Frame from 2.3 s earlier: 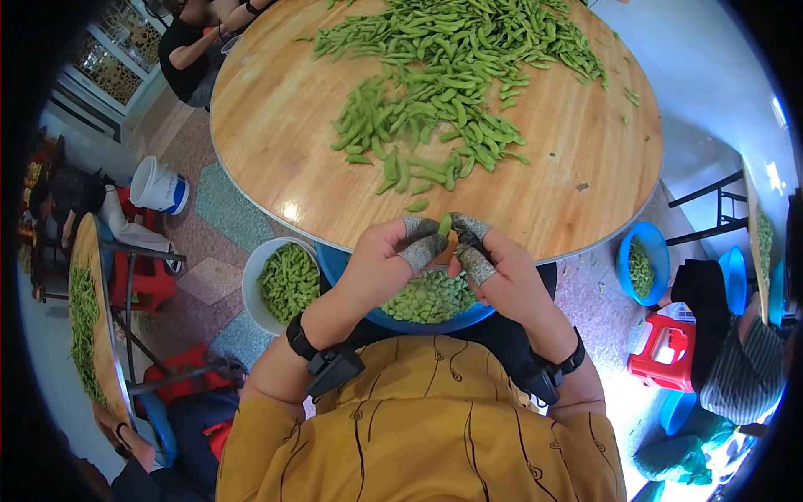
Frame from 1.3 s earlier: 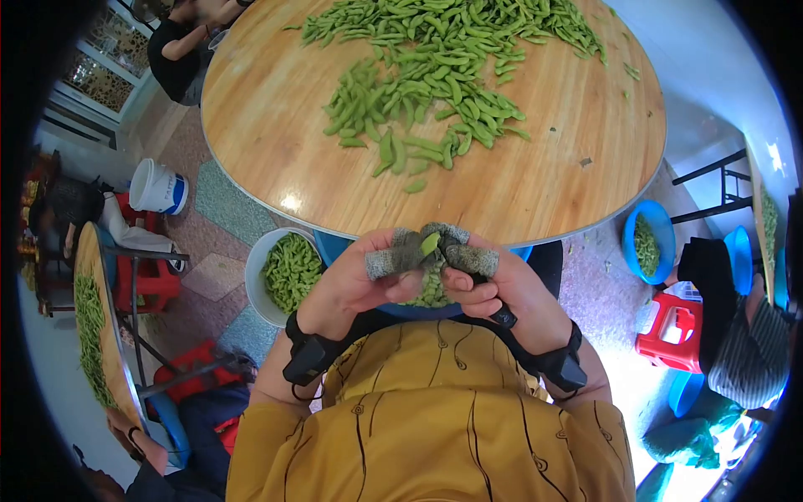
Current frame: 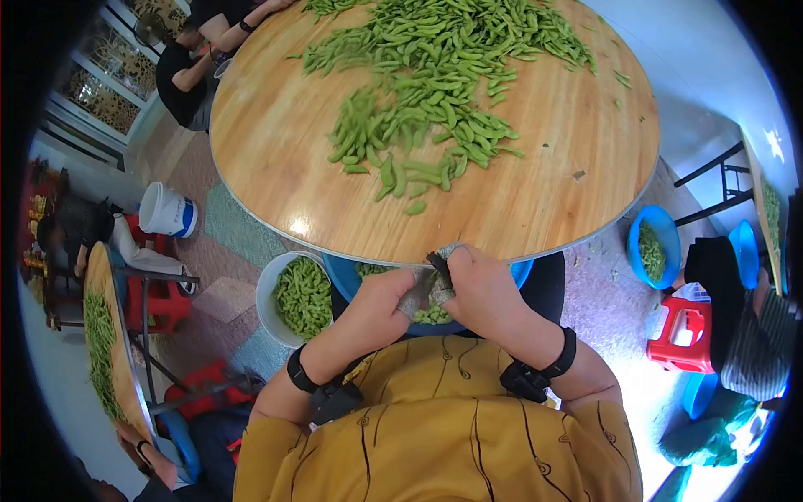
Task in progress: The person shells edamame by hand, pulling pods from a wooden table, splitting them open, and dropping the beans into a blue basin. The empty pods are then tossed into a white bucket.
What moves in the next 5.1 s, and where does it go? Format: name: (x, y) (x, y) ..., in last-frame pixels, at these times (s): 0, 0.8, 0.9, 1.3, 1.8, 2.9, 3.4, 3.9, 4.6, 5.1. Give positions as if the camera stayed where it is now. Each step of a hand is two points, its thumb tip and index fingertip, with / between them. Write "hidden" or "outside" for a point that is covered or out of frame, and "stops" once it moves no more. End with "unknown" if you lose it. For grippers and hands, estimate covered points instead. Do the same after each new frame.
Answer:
green edamame pod: (427, 279) (423, 272) (406, 270) hidden hidden hidden hidden hidden hidden hidden
short green edamame pod: (415, 207) (415, 207) (415, 207) (411, 212) (427, 243) (419, 261) (431, 268) hidden hidden hidden
green edamame pod: (425, 177) (425, 177) (425, 177) (425, 177) (425, 177) (425, 177) (425, 177) (425, 177) (446, 238) (434, 243)
left hand: (410, 300)/(423, 290) (414, 287)/(424, 284) (393, 286)/(395, 286) (312, 300)/(300, 291) (420, 258)/(431, 264) (413, 276)/(411, 256) (424, 277)/(426, 271) (301, 310)/(299, 295) (432, 245)/(440, 246) (425, 266)/(434, 259)
right hand: (448, 288)/(450, 264) (435, 284)/(436, 281) (437, 286)/(439, 270) (421, 218)/(426, 206) (458, 273)/(449, 235) (440, 288)/(421, 271) (444, 280)/(439, 259) (442, 216)/(452, 203) (469, 250)/(475, 213) (461, 279)/(440, 240)

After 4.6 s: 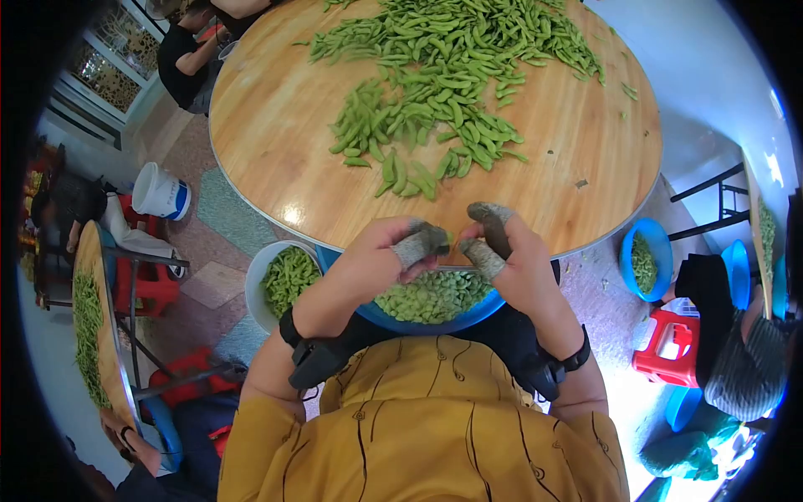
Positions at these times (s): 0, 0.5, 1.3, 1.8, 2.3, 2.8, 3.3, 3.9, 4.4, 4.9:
green edamame pod: (445, 238) (433, 243) (433, 253) (433, 267) (417, 266) (415, 263) (273, 277) hidden hidden hidden
green edamame pod: hidden (424, 173) (424, 173) (424, 173) (424, 173) (424, 173) (424, 173) (432, 215) (424, 237) (422, 257)
left hand: (433, 246)/(440, 247) (423, 266)/(433, 260) (419, 276)/(421, 250) (418, 284)/(437, 268) (400, 287)/(423, 259) (413, 282)/(419, 248) (277, 297)/(275, 279) (423, 240)/(433, 219) (410, 254)/(409, 242) (419, 274)/(410, 255)
right hand: (469, 253)/(477, 216) (460, 282)/(440, 241) (450, 289)/(430, 257) (435, 282)/(440, 265) (423, 277)/(426, 260) (430, 286)/(430, 269) (439, 201)/(444, 191) (443, 232)/(435, 238) (442, 263)/(426, 224) (443, 279)/(420, 255)

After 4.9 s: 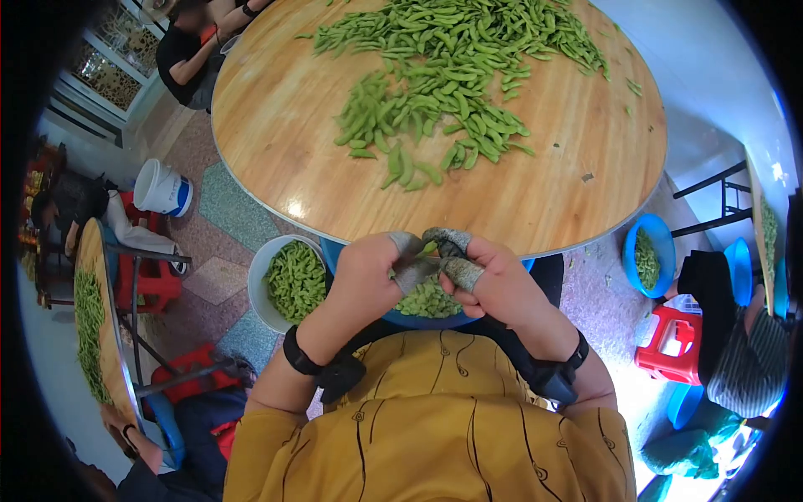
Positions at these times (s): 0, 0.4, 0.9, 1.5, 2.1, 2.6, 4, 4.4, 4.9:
green edamame pod: (430, 172) (430, 172) (430, 172) (430, 172) (438, 170) (445, 181) (440, 222) (443, 244) hidden
left hand: (427, 266)/(417, 247) (419, 261)/(415, 249) (410, 283)/(420, 270) (342, 259)/(338, 240) (423, 174)/(427, 159) (430, 199)/(440, 193) (421, 245)/(425, 226) (423, 266)/(435, 243) (280, 291)/(282, 271)
right hand: (451, 271)/(428, 247) (453, 273)/(434, 252) (450, 263)/(449, 239) (445, 191)/(451, 178) (470, 190)/(475, 169) (467, 222)/(456, 191) (456, 267)/(437, 242) (453, 261)/(461, 233) (435, 269)/(434, 242)

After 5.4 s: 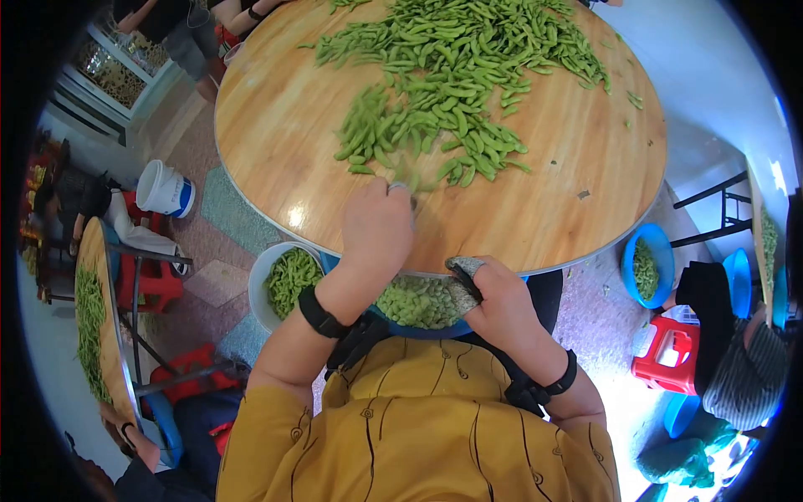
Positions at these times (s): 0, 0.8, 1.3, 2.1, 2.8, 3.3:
green edamame pod: (409, 188) (426, 217) (438, 234) (432, 259) (442, 270) (419, 272)
left hand: (397, 212)/(396, 203) (433, 245)/(438, 226) (435, 256)/(439, 245) (434, 267)/(434, 266) (425, 294)/(436, 280) (412, 279)/(424, 267)
right hand: (461, 290)/(457, 266) (455, 256)/(441, 246) (465, 276)/(447, 242) (456, 274)/(437, 254) (447, 278)/(445, 244) (436, 282)/(435, 258)

